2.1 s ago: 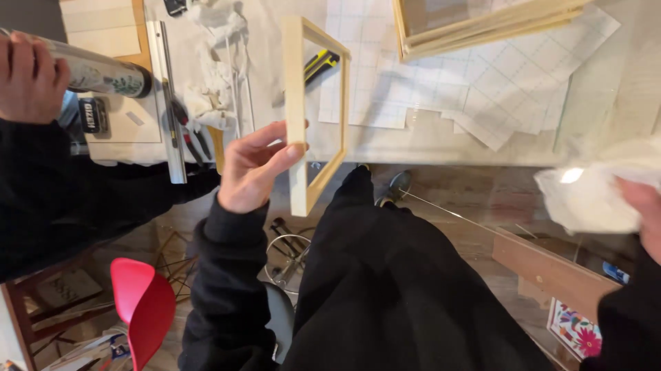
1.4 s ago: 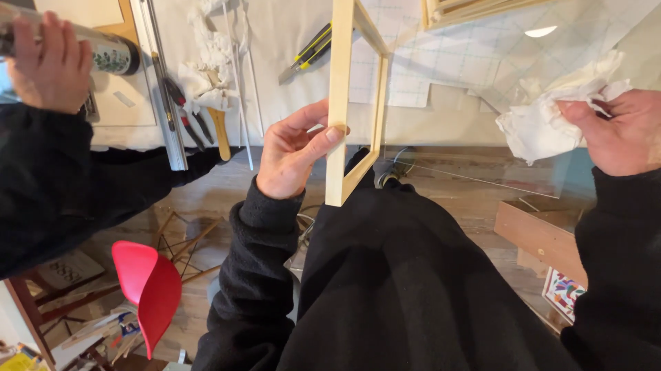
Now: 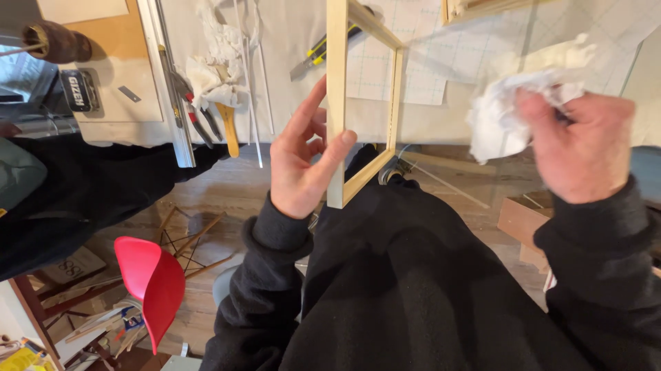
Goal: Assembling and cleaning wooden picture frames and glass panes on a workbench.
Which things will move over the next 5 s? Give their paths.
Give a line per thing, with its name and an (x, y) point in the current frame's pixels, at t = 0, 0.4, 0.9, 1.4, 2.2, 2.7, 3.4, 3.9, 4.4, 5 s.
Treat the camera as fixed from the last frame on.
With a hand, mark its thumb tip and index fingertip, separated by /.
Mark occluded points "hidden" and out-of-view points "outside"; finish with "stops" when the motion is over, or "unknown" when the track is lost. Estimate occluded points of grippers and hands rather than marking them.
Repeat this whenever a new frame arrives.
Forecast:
light wooden picture frame: (364, 98) (363, 101) (336, 100) (338, 101) (358, 106) (382, 124) (405, 133) (398, 135) (421, 125) (417, 116)
clear glass pane: (465, 98) (406, 108) (338, 102) (338, 101) (358, 106) (382, 124) (405, 133) (398, 135) (421, 125) (417, 116)
crumpled white wiping cloth: (511, 108) (430, 130) (462, 129) (421, 114) (453, 107) (486, 122) (513, 127) (508, 131) (534, 138) (535, 115)
left hand: (350, 137)/(327, 79) (323, 131)/(307, 84) (252, 116)/(250, 97) (247, 114)/(248, 100) (248, 131)/(252, 112) (272, 143)/(276, 122) (289, 162)/(293, 139) (288, 149)/(293, 133) (290, 153)/(293, 128) (296, 139)/(300, 119)
right hand: (525, 93)/(518, 102) (443, 138)/(440, 142) (474, 123)/(477, 131) (420, 112)/(421, 111) (453, 109)/(451, 96) (482, 127)/(479, 118) (513, 132)/(510, 119) (508, 134)/(506, 124) (540, 135)/(529, 131) (534, 122)/(526, 109)

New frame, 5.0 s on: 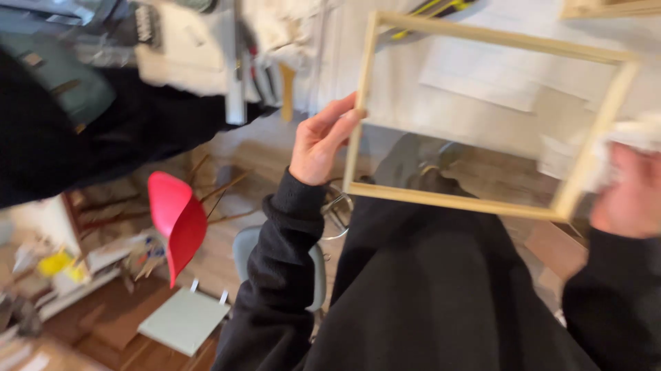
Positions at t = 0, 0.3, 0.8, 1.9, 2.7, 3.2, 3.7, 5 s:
light wooden picture frame: (483, 118) (481, 133) (487, 120) (483, 118) (512, 110) (511, 107) (511, 110) (502, 115)
clear glass pane: (483, 118) (481, 133) (487, 120) (483, 118) (512, 110) (511, 107) (511, 110) (502, 115)
crumpled white wiping cloth: (620, 144) (604, 155) (591, 157) (570, 187) (558, 196) (554, 197) (545, 199) (562, 188)
yellow and black utility knife: (429, 12) (429, 12) (429, 12) (408, 18) (361, 37) stops
left hand: (353, 118)/(361, 97) (377, 112)/(385, 103) (416, 102)/(408, 85) (393, 51)/(401, 17) (388, 145)/(393, 123) (394, 140)/(395, 117) (391, 142)/(393, 116) (418, 116)/(410, 81)
right hand: (617, 153)/(611, 136) (594, 159)/(596, 154) (592, 160)/(592, 165) (573, 196)/(567, 189) (569, 195)/(565, 192) (564, 196)/(564, 192) (560, 191)/(562, 190) (564, 191)/(567, 187)

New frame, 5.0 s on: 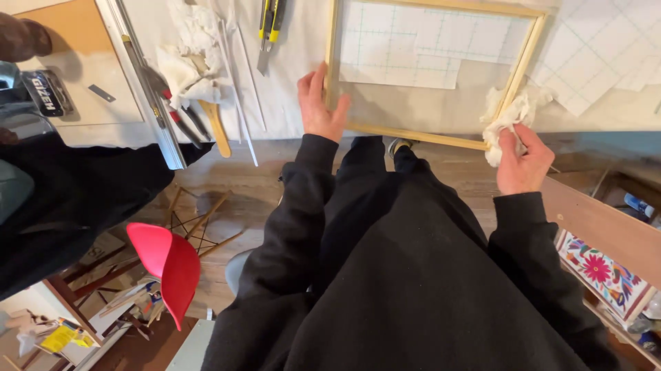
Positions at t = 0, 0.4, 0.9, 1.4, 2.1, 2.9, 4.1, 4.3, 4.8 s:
light wooden picture frame: (426, 72) (414, 83) (409, 70) (412, 69) (413, 61) (419, 63) (399, 60) (398, 59) (392, 64)
clear glass pane: (426, 72) (417, 81) (411, 68) (415, 68) (414, 58) (384, 69) stops
crumpled white wiping cloth: (504, 129) (503, 136) (501, 114) (527, 62) (521, 46) (548, 58) (320, 109) stops
left hand: (344, 97)/(322, 64) (337, 114)/(313, 77) (332, 100)/(310, 75) (322, 76)/(307, 50) (332, 74)/(313, 43) (315, 91)/(296, 59) (325, 138)/(306, 122) stops
right hand: (506, 132)/(509, 126) (502, 145)/(506, 140) (501, 120)/(506, 116) (530, 67)/(535, 59) (523, 62)/(526, 49) (555, 67)/(557, 58) (328, 136)/(319, 124) (330, 137)/(324, 123) (329, 132)/(329, 128)

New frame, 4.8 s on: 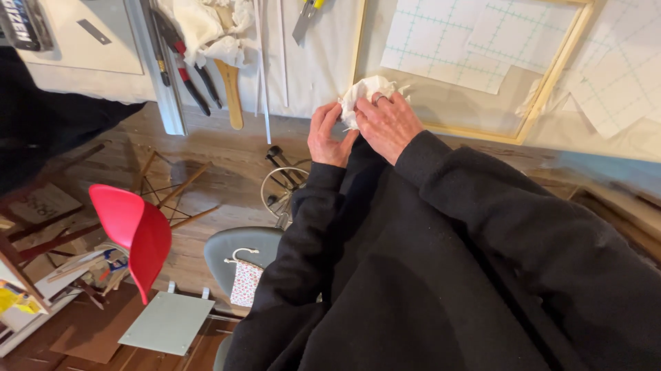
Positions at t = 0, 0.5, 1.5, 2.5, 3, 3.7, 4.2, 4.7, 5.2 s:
light wooden picture frame: (461, 62) (460, 81) stops
crumpled white wiping cloth: (368, 95) (413, 123) (497, 120) (442, 47) (534, 34) (485, 111) (498, 107) (387, 18) (557, 130)
left hand: (357, 128)/(343, 106) (362, 128)/(348, 100) (368, 122)/(344, 89) (369, 125)/(345, 84) (361, 128)/(332, 85) (374, 133)/(341, 88) (369, 132)/(337, 88) (357, 132)/(330, 85) (388, 67)/(375, 28)
right hand: (368, 122)/(368, 117) (448, 164)/(442, 147) (507, 149)/(499, 136) (454, 66)/(445, 42) (534, 60)/(524, 49) (505, 157)/(495, 134) (527, 162)/(514, 140) (386, 76)/(367, 52) (604, 147)/(615, 116)

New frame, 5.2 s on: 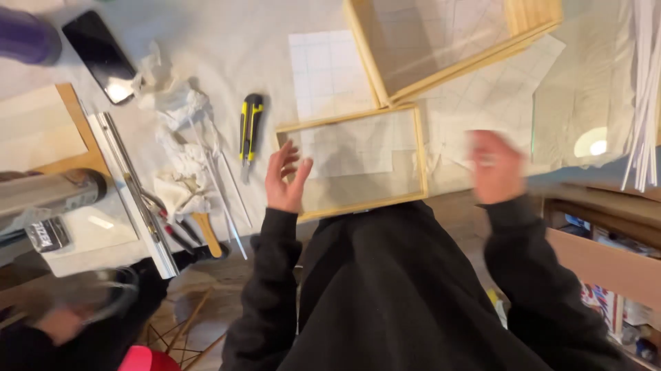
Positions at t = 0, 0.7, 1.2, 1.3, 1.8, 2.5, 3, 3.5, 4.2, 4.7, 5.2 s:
stack of wooden frames: (449, 36) (435, 11) (450, 20) (448, 12) (393, 22) (364, 40) (358, 38) (337, 27) (356, 2) (381, 68) (383, 67)
left hand: (310, 163)/(290, 142) (330, 41)/(334, 48) (308, 58)/(301, 56) (313, 74)/(301, 51) (286, 106)/(257, 19) (292, 91)/(270, 37) (286, 101)/(258, 46) (299, 127)/(274, 116) (343, 41)/outside (336, 57)/(366, 31) (305, 77)/(338, 49)
right hand: (478, 154)/(471, 133) outside outside (557, 11)/outside (485, 50)/outside outside outside (427, 80)/outside (434, 73)/outside (419, 18)/(383, 41) (436, 30)/(393, 46)

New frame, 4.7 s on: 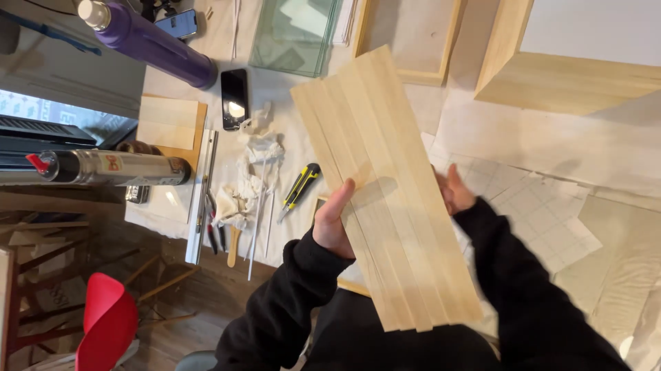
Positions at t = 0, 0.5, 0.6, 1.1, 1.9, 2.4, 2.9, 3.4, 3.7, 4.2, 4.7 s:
stack of wooden frames: (387, 196) (387, 198) (388, 195) (389, 163) (386, 155) (388, 168) (393, 150) outside outside (410, 3) (406, 12)
left hand: (346, 180)/(382, 169) (321, 180)/(359, 170) (320, 184)/(358, 169) (322, 179)/(316, 125) (331, 186)/(310, 117) (326, 176)/(313, 115) (319, 174)/(322, 113) outside/(347, 1) outside/(356, 16) outside/(359, 4) outside/(360, 9)
right hand: (456, 166)/(418, 169) (457, 185)/(421, 178) (460, 186)/(431, 176) (437, 193)/(431, 151) (389, 198)/(393, 170) (398, 196)/(405, 167) (409, 190)/(422, 151) outside/(459, 4) outside outside outside

